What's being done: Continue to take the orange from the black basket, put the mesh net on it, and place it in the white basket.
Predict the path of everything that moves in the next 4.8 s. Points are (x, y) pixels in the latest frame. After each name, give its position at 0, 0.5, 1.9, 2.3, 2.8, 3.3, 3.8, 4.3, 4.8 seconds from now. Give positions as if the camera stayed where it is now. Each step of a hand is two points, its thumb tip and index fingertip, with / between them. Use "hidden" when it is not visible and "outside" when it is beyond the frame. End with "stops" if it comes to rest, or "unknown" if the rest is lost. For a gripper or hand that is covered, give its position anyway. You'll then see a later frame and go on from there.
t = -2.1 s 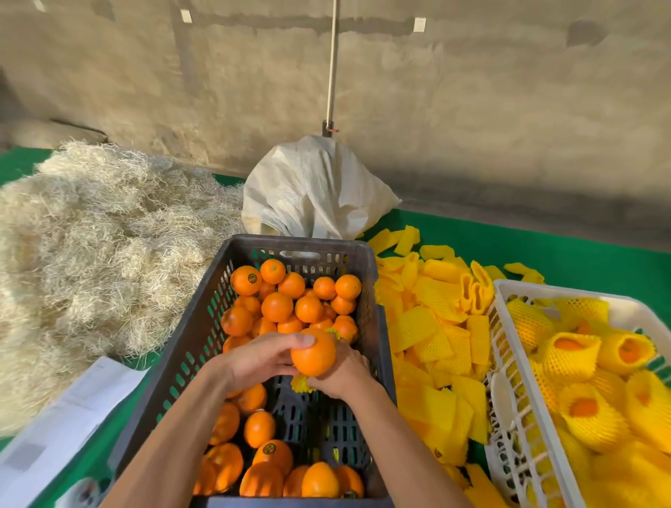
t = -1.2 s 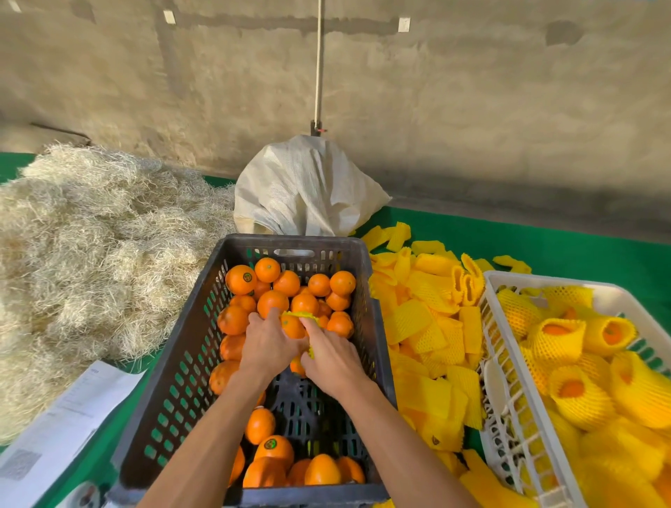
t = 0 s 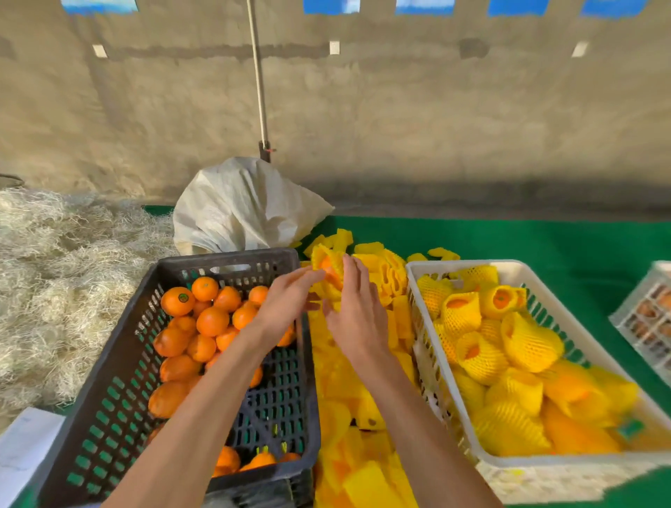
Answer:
yellow foam mesh net: (327, 264) (511, 279) (489, 327) stops
orange: (262, 461) hidden (259, 464) (278, 357) (312, 319) (309, 307) (315, 303) (363, 318) (353, 320)
yellow foam mesh net: hidden hidden hidden (348, 348) (349, 315) (347, 321) (341, 326) (341, 352) (354, 347)
left hand: (326, 271)/(329, 274) (505, 284)/(502, 282) (279, 469)/(270, 460) (290, 343)/(259, 356) (341, 299)/(321, 296) (326, 317)/(314, 288) (333, 310)/(314, 283) (366, 315)/(361, 303) (364, 326)/(341, 312)
right hand: (320, 301)/(348, 254) (497, 311)/(535, 280) (341, 387)/(348, 383) (350, 322)/(358, 324) (350, 310)/(359, 305) (353, 321)/(361, 314) (349, 325)/(340, 319) (337, 352)/(353, 303) (343, 348)/(345, 300)

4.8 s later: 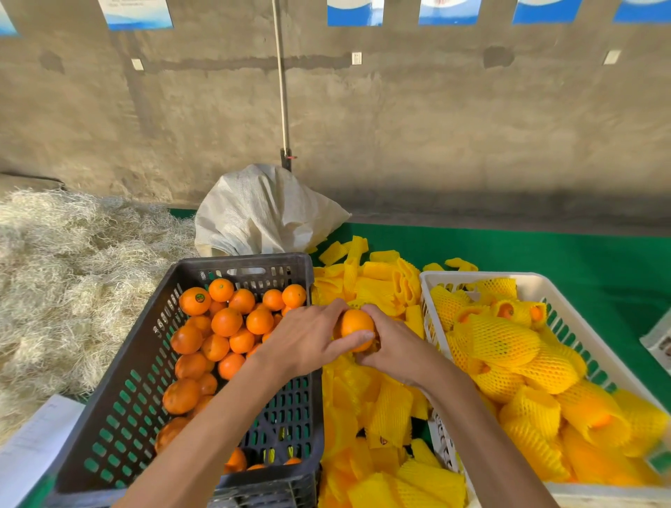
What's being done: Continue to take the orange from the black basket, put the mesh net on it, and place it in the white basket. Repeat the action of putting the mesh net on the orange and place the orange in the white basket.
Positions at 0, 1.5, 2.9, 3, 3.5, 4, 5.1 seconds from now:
orange: (356, 327) (367, 340) hidden hidden hidden hidden hidden
yellow foam mesh net: (360, 354) (372, 316) (471, 326) (489, 315) (488, 284) (464, 289) (464, 289)
left hand: (369, 333)/(348, 319) (368, 363)/(364, 289) (451, 295)/(454, 297) (454, 284)/(456, 287) (400, 272)/(401, 270) (297, 339)/(291, 339) (286, 404)/(263, 385)
right hand: (348, 354)/(352, 307) (368, 308)/(366, 303) (459, 344)/(478, 304) (472, 323)/(502, 290) (489, 288)/(493, 280) (404, 371)/(398, 376) (393, 355)/(390, 353)

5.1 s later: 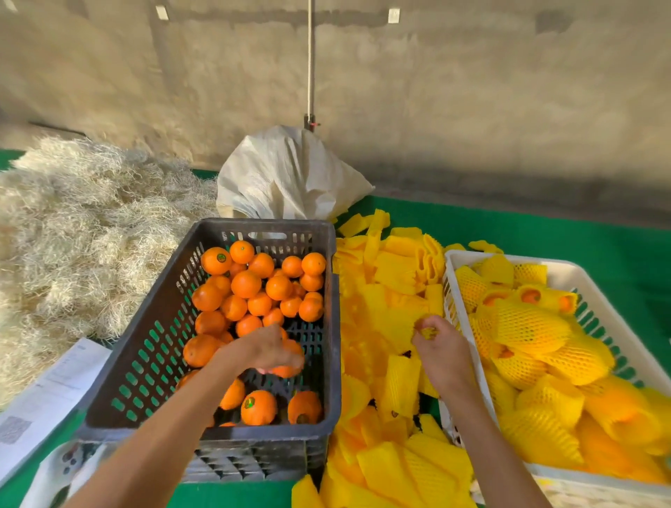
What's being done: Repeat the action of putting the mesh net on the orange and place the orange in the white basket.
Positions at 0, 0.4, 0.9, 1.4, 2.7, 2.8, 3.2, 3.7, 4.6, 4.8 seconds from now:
orange: (286, 358) (330, 285) (342, 302) (351, 301) (378, 343) (380, 346) (377, 299) hidden hidden hidden
yellow foam mesh net: (404, 325) (382, 318) (377, 330) (369, 347) (381, 344) (384, 348) (377, 298) (508, 275) (594, 318) (594, 318)
left hand: (303, 367)/(281, 347) (337, 284)/(333, 276) (347, 300)/(338, 283) (336, 277)/(356, 286) (377, 336)/(391, 326) (391, 361)/(396, 335) (375, 275)/(387, 279) (460, 264)/(462, 279) (345, 298)/(333, 291) (333, 311)/(326, 309)
right hand: (415, 330)/(411, 327) (373, 334)/(377, 315) (356, 331)/(355, 315) (368, 351)/(357, 352) (388, 331)/(393, 324) (381, 330)/(381, 328) (431, 295)/(429, 273) (497, 285)/(539, 250) (393, 368)/(400, 348) (397, 374)/(398, 368)

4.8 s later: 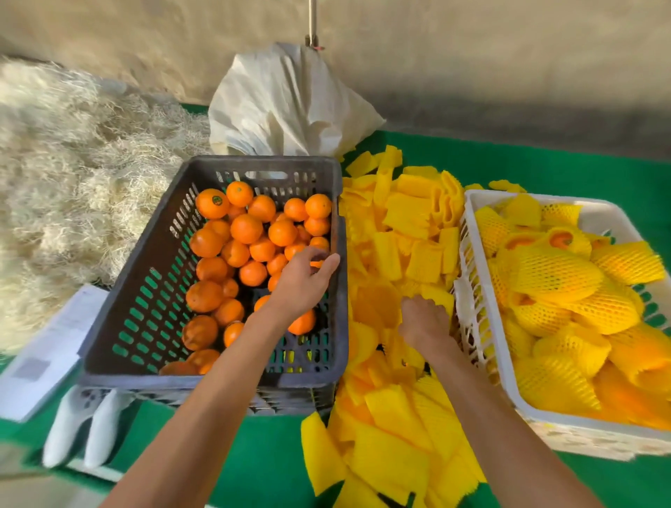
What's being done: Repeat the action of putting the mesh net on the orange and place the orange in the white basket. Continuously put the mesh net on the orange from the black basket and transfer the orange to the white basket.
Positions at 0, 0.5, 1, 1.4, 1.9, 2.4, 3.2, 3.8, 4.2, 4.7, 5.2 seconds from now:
orange: (301, 320) (296, 320) (301, 282) (325, 224) (335, 178) (354, 193) (355, 231) (365, 252) (370, 252) (435, 261) hidden
yellow foam mesh net: hidden (379, 272) (385, 287) (407, 235) (391, 241) (388, 251) (397, 261) (399, 263) (393, 261) (421, 259) (456, 263)
left hand: (338, 258)/(331, 256) (309, 314)/(307, 300) (307, 283)/(290, 281) (342, 225)/(332, 212) (336, 175)/(329, 168) (347, 188)/(355, 178) (343, 219)/(359, 221) (368, 267)/(364, 230) (373, 262)/(380, 227) (435, 259)/(436, 245) (496, 228)/(479, 248)
right hand: (406, 322)/(406, 316) (374, 246)/(385, 252) (393, 289)/(387, 274) (423, 242)/(407, 230) (415, 238)/(386, 263) (406, 253)/(392, 243) (413, 281)/(411, 299) (380, 267)/(388, 247) (382, 262)/(379, 241) (434, 244)/(413, 249) (530, 263)/(561, 219)

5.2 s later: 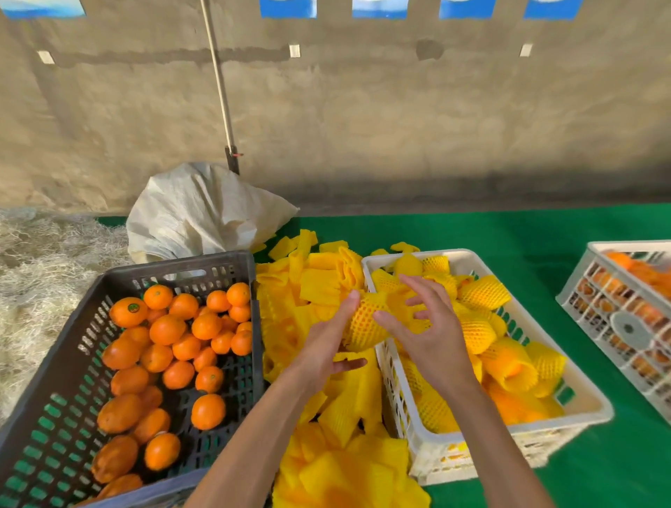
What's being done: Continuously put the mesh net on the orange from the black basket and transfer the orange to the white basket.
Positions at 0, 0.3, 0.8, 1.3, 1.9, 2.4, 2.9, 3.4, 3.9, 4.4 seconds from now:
yellow foam mesh net: (366, 320) (413, 308) (471, 285) (464, 260) stops
orange: (208, 412) (208, 412) (208, 412) (208, 412) (208, 412) (208, 412) (208, 412) (208, 412) (208, 412) (200, 382)
yellow foam mesh net: hidden hidden hidden hidden (354, 363) (318, 306) (274, 320) (269, 315) (272, 303) (264, 322)
left hand: (357, 290)/(362, 306) (395, 275)/(408, 300) (450, 263)/(446, 263) (351, 294)/(350, 299) (322, 326)/(321, 336) (311, 311)/(303, 326) (262, 319)/(254, 324) (253, 332)/(242, 327) (232, 368)/(228, 368) (195, 416)/(206, 392)
right hand: (381, 311)/(397, 275) (407, 322)/(432, 284) (467, 287)/(502, 265) (377, 323)/(374, 306) (359, 382)/(359, 371) (312, 321)/(314, 320) (280, 337)/(274, 325) (272, 326)/(278, 335) (280, 309)/(277, 311) (264, 333)/(257, 327)

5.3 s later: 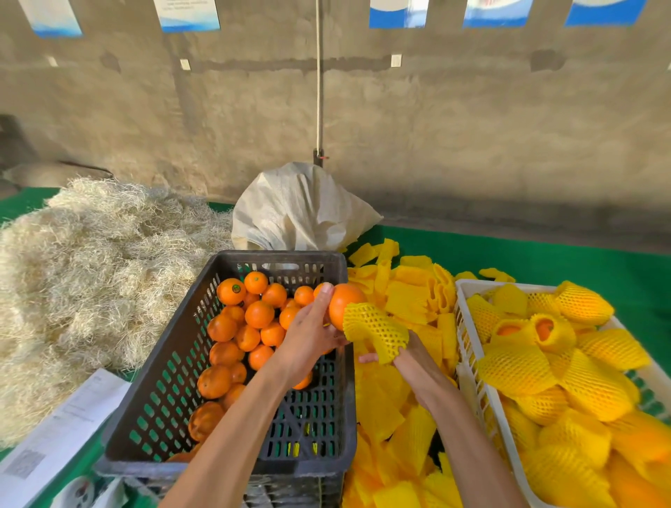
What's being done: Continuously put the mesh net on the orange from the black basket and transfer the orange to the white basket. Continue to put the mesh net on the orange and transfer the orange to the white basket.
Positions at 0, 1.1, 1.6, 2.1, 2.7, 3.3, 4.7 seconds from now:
orange: (345, 305) (376, 350) hidden hidden hidden hidden hidden
yellow foam mesh net: (375, 331) (382, 352) (427, 328) (568, 324) (619, 352) (619, 352) hidden
yellow foam mesh net: hidden hidden hidden hidden hidden (441, 389) (312, 324)
left hand: (328, 285)/(351, 297) (381, 352)/(386, 326) (429, 299)/(439, 322) (543, 312)/(540, 312) (409, 292)/(415, 292) (330, 322)/(336, 320) (303, 345)/(304, 350)
right hand: (363, 354)/(369, 332) (382, 319)/(369, 319) (419, 350)/(451, 290) (563, 333)/(625, 311) (438, 370)/(437, 356) (410, 418)/(420, 418) (316, 331)/(303, 325)

